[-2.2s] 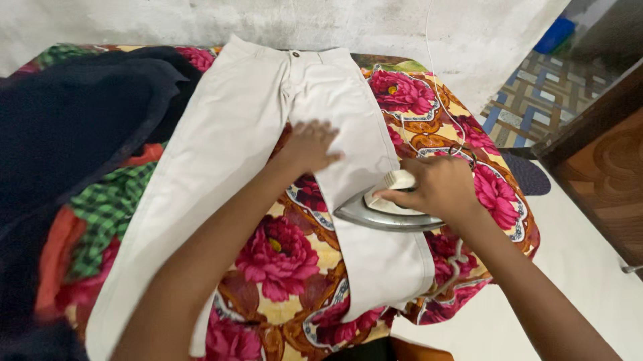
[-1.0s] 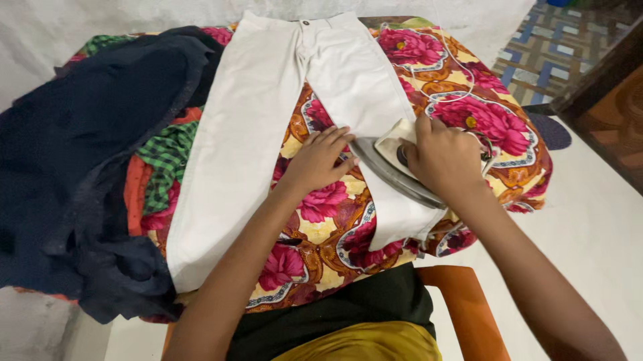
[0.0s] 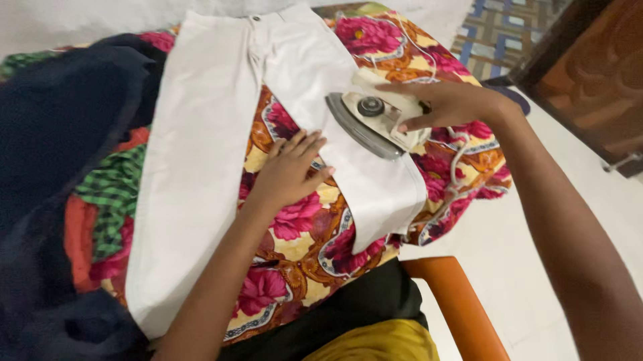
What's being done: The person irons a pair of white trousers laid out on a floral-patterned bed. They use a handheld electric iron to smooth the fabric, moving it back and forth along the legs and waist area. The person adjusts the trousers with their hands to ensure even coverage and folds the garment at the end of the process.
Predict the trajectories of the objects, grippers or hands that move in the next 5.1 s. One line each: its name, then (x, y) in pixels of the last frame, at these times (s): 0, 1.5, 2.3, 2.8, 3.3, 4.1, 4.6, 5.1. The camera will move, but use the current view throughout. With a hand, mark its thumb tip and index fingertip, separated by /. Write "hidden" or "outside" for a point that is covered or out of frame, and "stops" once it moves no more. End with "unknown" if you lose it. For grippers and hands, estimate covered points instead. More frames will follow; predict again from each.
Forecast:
cream electric iron: (378, 116) (329, 100) (334, 83) (338, 64) (340, 63) (311, 34) (308, 37) (333, 29)
left hand: (332, 169)/(322, 133) (338, 172)/(326, 142) (336, 173)/(326, 144) (332, 167)/(326, 143) (295, 92)/(282, 73) (297, 93)/(284, 72) (295, 95)/(284, 74) (295, 90)/(285, 71)
right hand: (397, 129)/(381, 84) (338, 98)/(330, 76) (339, 83)/(332, 62) (334, 62)/(337, 38) (340, 77)/(356, 51) (314, 38)/(318, 23) (318, 40)/(319, 26) (339, 28)/(343, 20)

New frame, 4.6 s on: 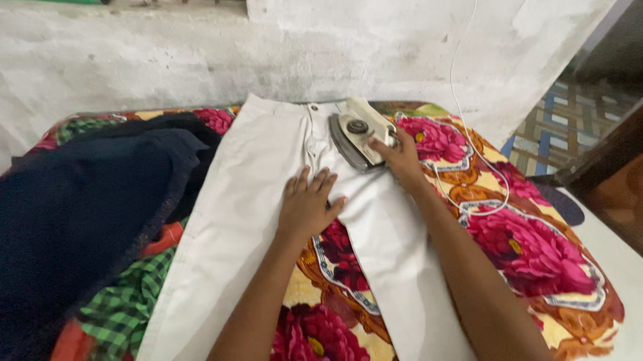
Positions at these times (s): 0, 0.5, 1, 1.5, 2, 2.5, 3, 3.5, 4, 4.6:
cream electric iron: (362, 134) (389, 130) (585, 197) (576, 243) (549, 225) stops
white trousers: (352, 211) (352, 211) (352, 211) (352, 211) (352, 211) (352, 211) (356, 209) (296, 224) (289, 241) (295, 251)
left hand: (342, 201)/(333, 175) (343, 196)/(334, 171) (343, 201)/(334, 176) (342, 203)/(333, 178) (342, 203)/(334, 178) (342, 208)/(339, 186) (348, 234)/(333, 211) outside outside outside
right hand: (374, 142)/(376, 128) (399, 135)/(403, 125) (621, 224)/(626, 210) (612, 273)/(614, 259) (520, 287)/(539, 260) (421, 265)/(431, 237) (430, 261)/(439, 239) (481, 293)/(487, 274) outside outside

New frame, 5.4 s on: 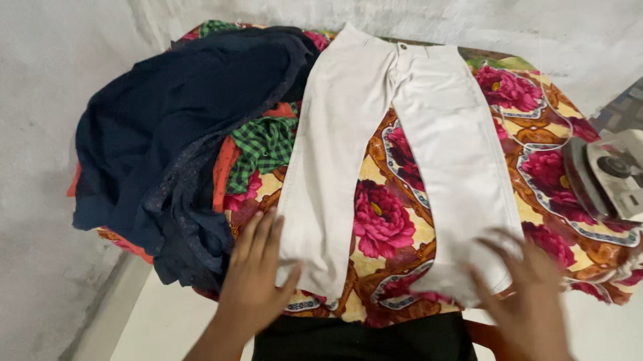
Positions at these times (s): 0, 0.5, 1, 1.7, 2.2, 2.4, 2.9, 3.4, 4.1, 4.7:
white trousers: (374, 128) (368, 137) (363, 132) (382, 135) (381, 127) (382, 132) (395, 114) (402, 113) (378, 116) (368, 135)
left hand: (298, 264)/(277, 218) (298, 292)/(273, 251) (296, 293)/(297, 272) (344, 279)/(336, 277) (360, 83)/(346, 68) (349, 74)/(328, 55) (357, 46)/(352, 43) (350, 72)/(347, 58) (305, 241)/(319, 197) (268, 272)/(284, 257)
right hand: (462, 273)/(471, 246) (336, 308)/(334, 302) (370, 302)/(358, 314) (477, 188)/(469, 198) (461, 96)/(478, 85) (457, 87)/(475, 77) (486, 47)/(496, 39) (468, 79)/(473, 61) (349, 255)/(355, 216) (337, 277)/(346, 256)

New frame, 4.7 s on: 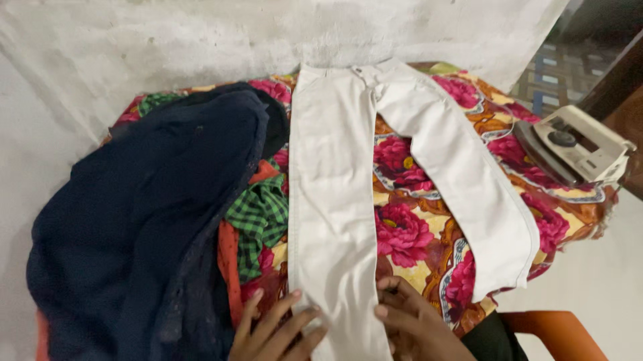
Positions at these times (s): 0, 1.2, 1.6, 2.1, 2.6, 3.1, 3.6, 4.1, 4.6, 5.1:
white trousers: (357, 160) (374, 150) (374, 150) (374, 150) (374, 150) (374, 150) (374, 147) (382, 148) (378, 146) (371, 146)
left hand: (309, 341)/(320, 318) (374, 341)/(363, 283) (414, 324)/(401, 272) (466, 237)/(436, 200) (466, 232)/(428, 201) (468, 236)/(432, 209) (473, 239)/(431, 203) (470, 238)/(435, 208) (501, 255)/(493, 220) (502, 258)/(488, 234)
right hand: (378, 316)/(376, 288) (422, 319)/(419, 269) (474, 272)/(474, 228) (474, 277)/(466, 233) (476, 262)/(476, 241) (481, 260)/(490, 257) (477, 241)/(482, 237) (533, 244)/(536, 238) (533, 230)/(545, 211) (529, 233)/(545, 240)

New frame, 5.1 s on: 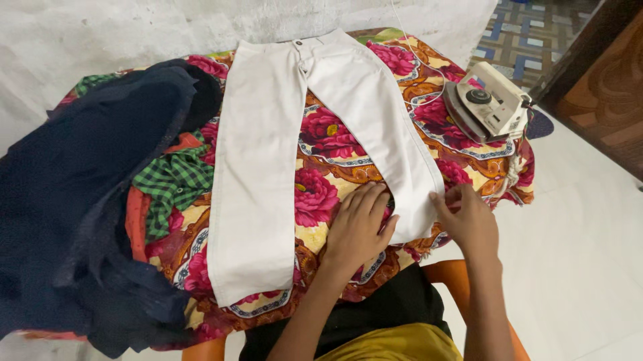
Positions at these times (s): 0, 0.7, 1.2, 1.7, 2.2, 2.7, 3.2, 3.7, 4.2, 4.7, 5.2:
white trousers: (291, 115) (294, 121) (308, 120) (293, 111) (293, 100) (292, 100) (286, 111) (257, 117) (262, 152) (251, 163) (246, 160)
left hand: (395, 216)/(386, 195) (402, 197)/(398, 193) (332, 131)/(340, 134) (347, 122)/(337, 112) (339, 110)/(337, 107) (335, 104)/(337, 107) (252, 108)/(258, 108) (222, 141)/(229, 131) (232, 148)/(229, 110) (211, 290)/(196, 254) (222, 289)/(215, 278)
right hand: (433, 197)/(450, 203) (450, 191)/(450, 189) (343, 177)/(338, 171) (358, 111)/(351, 111) (363, 51)/(365, 48) (361, 39)/(362, 34) (263, 23)/(260, 17) (272, 109)/(268, 107) (306, 187)/(300, 183) (280, 274)/(280, 265) (281, 272)/(277, 269)

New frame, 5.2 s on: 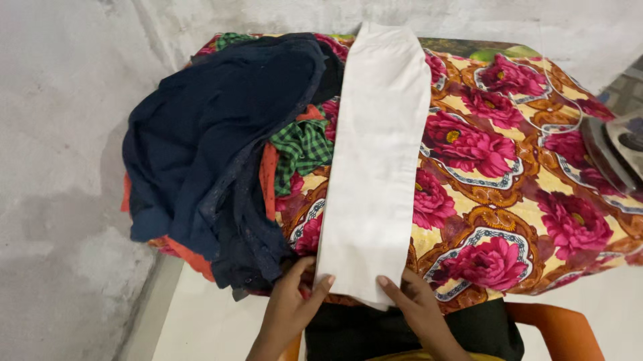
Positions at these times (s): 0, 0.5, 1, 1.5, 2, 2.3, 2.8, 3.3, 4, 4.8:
cream electric iron: (617, 152) (617, 152) (617, 152) (636, 170) outside (414, 189) (388, 179) (394, 182) (418, 151) (408, 155)
white trousers: (376, 160) (377, 176) (376, 140) stops
left hand: (329, 278)/(319, 265) (346, 300)/(345, 283) (364, 280)/(360, 260) (372, 237)/(375, 201) (347, 246)/(351, 214) (336, 253)/(335, 220) (340, 246)/(342, 217) (342, 248)/(345, 221) (357, 221)/(347, 217) (359, 185)/(353, 159)
right hand: (382, 279)/(373, 274) (431, 308)/(422, 307) (520, 210)/(516, 198) outside (543, 185)/(550, 164) (440, 184)/(451, 159) (410, 179)/(421, 150) (414, 183)/(426, 157) (429, 151)/(442, 132) (427, 155)/(442, 140)

